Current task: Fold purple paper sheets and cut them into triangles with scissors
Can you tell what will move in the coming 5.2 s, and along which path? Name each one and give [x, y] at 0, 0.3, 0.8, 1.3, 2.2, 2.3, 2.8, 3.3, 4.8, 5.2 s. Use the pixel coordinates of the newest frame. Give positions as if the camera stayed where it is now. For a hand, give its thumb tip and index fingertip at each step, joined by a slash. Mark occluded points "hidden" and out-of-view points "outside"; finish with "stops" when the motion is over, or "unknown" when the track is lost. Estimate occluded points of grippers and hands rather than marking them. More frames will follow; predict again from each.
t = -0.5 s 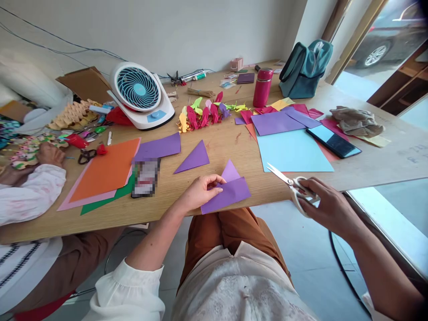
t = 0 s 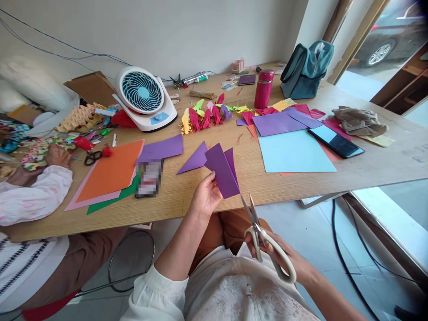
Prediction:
white-handled scissors: [259, 234] [257, 233] [257, 228] [255, 223] [263, 223] [262, 224] [261, 220] [271, 218] [272, 206] [268, 206]
folded purple paper sheet: [223, 170] [222, 171] [224, 175] [224, 176] [223, 175] [223, 175] [237, 183] [242, 191] [248, 223] [237, 228]
left hand: [218, 171]/[218, 172] [216, 171]/[217, 173] [221, 175]/[218, 175] [226, 185]/[221, 188] [212, 185]/[203, 181] [213, 186]/[204, 181] [222, 195]/[215, 188] [222, 207]/[219, 208] unknown
right hand: [266, 245]/[247, 244] [262, 241]/[243, 244] [263, 235]/[243, 240] [260, 228]/[241, 233] [259, 235]/[256, 241] [258, 236]/[255, 243] [256, 233]/[252, 233] [260, 230]/[258, 224] [256, 229]/[255, 214] [252, 227]/[252, 216]

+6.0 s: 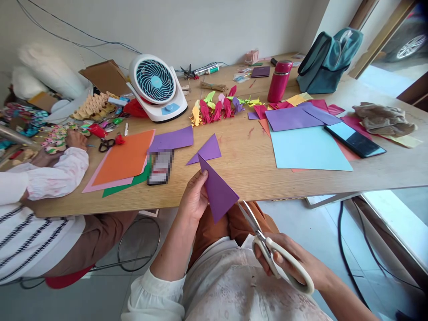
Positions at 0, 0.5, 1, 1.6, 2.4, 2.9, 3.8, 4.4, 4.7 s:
white-handled scissors: [265, 243] [262, 238] [261, 233] [262, 230] [262, 227] [263, 227] [259, 227] [257, 226] [255, 224]
folded purple paper sheet: [217, 191] [216, 194] [218, 190] [218, 185] [220, 182] [220, 182] [221, 183] [221, 185] [223, 188]
left hand: [209, 170]/[211, 167] [210, 172]/[214, 166] [212, 170]/[213, 165] [213, 184]/[216, 170] [219, 183]/[221, 184] [218, 182]/[219, 185] [220, 185]/[222, 188] [222, 188]/[223, 191] [223, 190]/[225, 193]
right hand: [273, 256]/[261, 264] [272, 251]/[254, 258] [271, 246]/[254, 255] [268, 240]/[256, 249] [270, 238]/[254, 247] [270, 236]/[257, 248] [266, 236]/[255, 249] [263, 234]/[254, 248] [261, 231]/[250, 245]

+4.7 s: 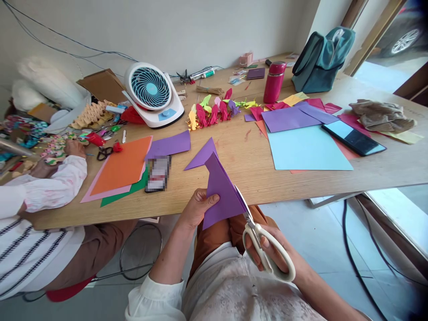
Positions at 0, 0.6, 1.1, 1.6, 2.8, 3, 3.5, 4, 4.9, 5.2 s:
white-handled scissors: [254, 231] [250, 228] [249, 228] [250, 226] [248, 223] [248, 223] [276, 219] [250, 185] [259, 174] [260, 220]
folded purple paper sheet: [221, 194] [221, 196] [220, 198] [221, 200] [222, 202] [222, 202] [203, 204] [215, 218] [220, 180] [208, 175]
left hand: [220, 197]/[223, 198] [220, 199]/[222, 202] [220, 203]/[224, 204] [221, 205]/[222, 209] [223, 206]/[223, 213] [223, 207]/[222, 213] [201, 198]/[206, 207] unknown
right hand: [260, 239]/[250, 253] [254, 235]/[246, 250] [252, 233]/[245, 250] [252, 232]/[243, 248] [249, 226]/[236, 241] [248, 226]/[239, 243] [270, 236]/[268, 236] [247, 203]/[246, 197] [240, 193]/[248, 186] [261, 227]/[253, 230]

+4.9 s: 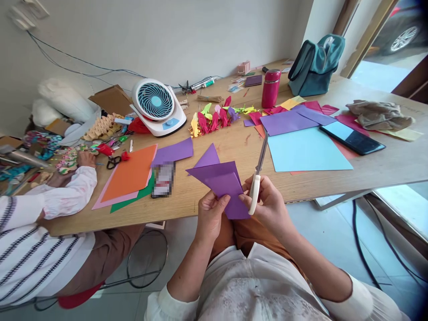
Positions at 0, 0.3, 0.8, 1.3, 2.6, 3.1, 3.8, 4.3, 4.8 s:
white-handled scissors: [257, 177] [260, 220] [247, 242] [246, 232] [246, 231] [246, 231] [244, 229] stops
folded purple paper sheet: [221, 184] [210, 179] [207, 178] [210, 179] [211, 180] [209, 180] [212, 183] [213, 186] [214, 187]
left hand: [229, 195]/[227, 189] [207, 177]/[204, 173] [202, 176]/[202, 173] [206, 178]/[205, 174] [210, 175]/[210, 177] [210, 176]/[210, 178] [212, 180]/[212, 179] [213, 182]/[213, 177] [214, 184]/[214, 180]
right hand: [240, 196]/[248, 189] [261, 226]/[255, 231] [252, 251]/[244, 262] [250, 240]/[240, 253] [248, 241]/[251, 254] [248, 241]/[250, 254] [247, 239]/[252, 257] [246, 237]/[248, 252] [246, 236]/[246, 251]

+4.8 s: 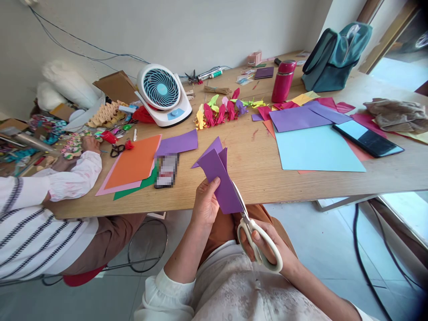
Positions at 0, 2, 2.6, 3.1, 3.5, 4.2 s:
white-handled scissors: [248, 222] [383, 128] [265, 176] [266, 174] [254, 179] [257, 203]
folded purple paper sheet: [219, 180] [211, 167] [219, 163] [208, 166] [200, 179] [190, 185]
left hand: [219, 177]/[220, 173] [219, 176]/[214, 171] [231, 180]/[188, 156] [209, 186]/[152, 162] [233, 194]/[235, 193] [219, 185]/[223, 185]
right hand: [252, 232]/[249, 246] [355, 148]/[378, 148] [242, 195]/[254, 189] [246, 196]/[254, 191] [243, 195]/[251, 193] [262, 212]/[265, 209]

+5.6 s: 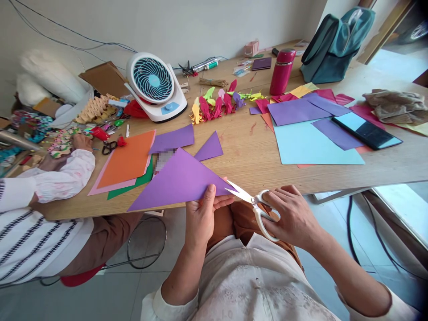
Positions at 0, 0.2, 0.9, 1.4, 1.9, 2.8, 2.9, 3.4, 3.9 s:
left hand: [214, 183]/[217, 182] [214, 184]/[217, 182] [214, 184]/[217, 186] [214, 185]/[219, 187] [214, 187]/[221, 188] [213, 186]/[218, 192] stops

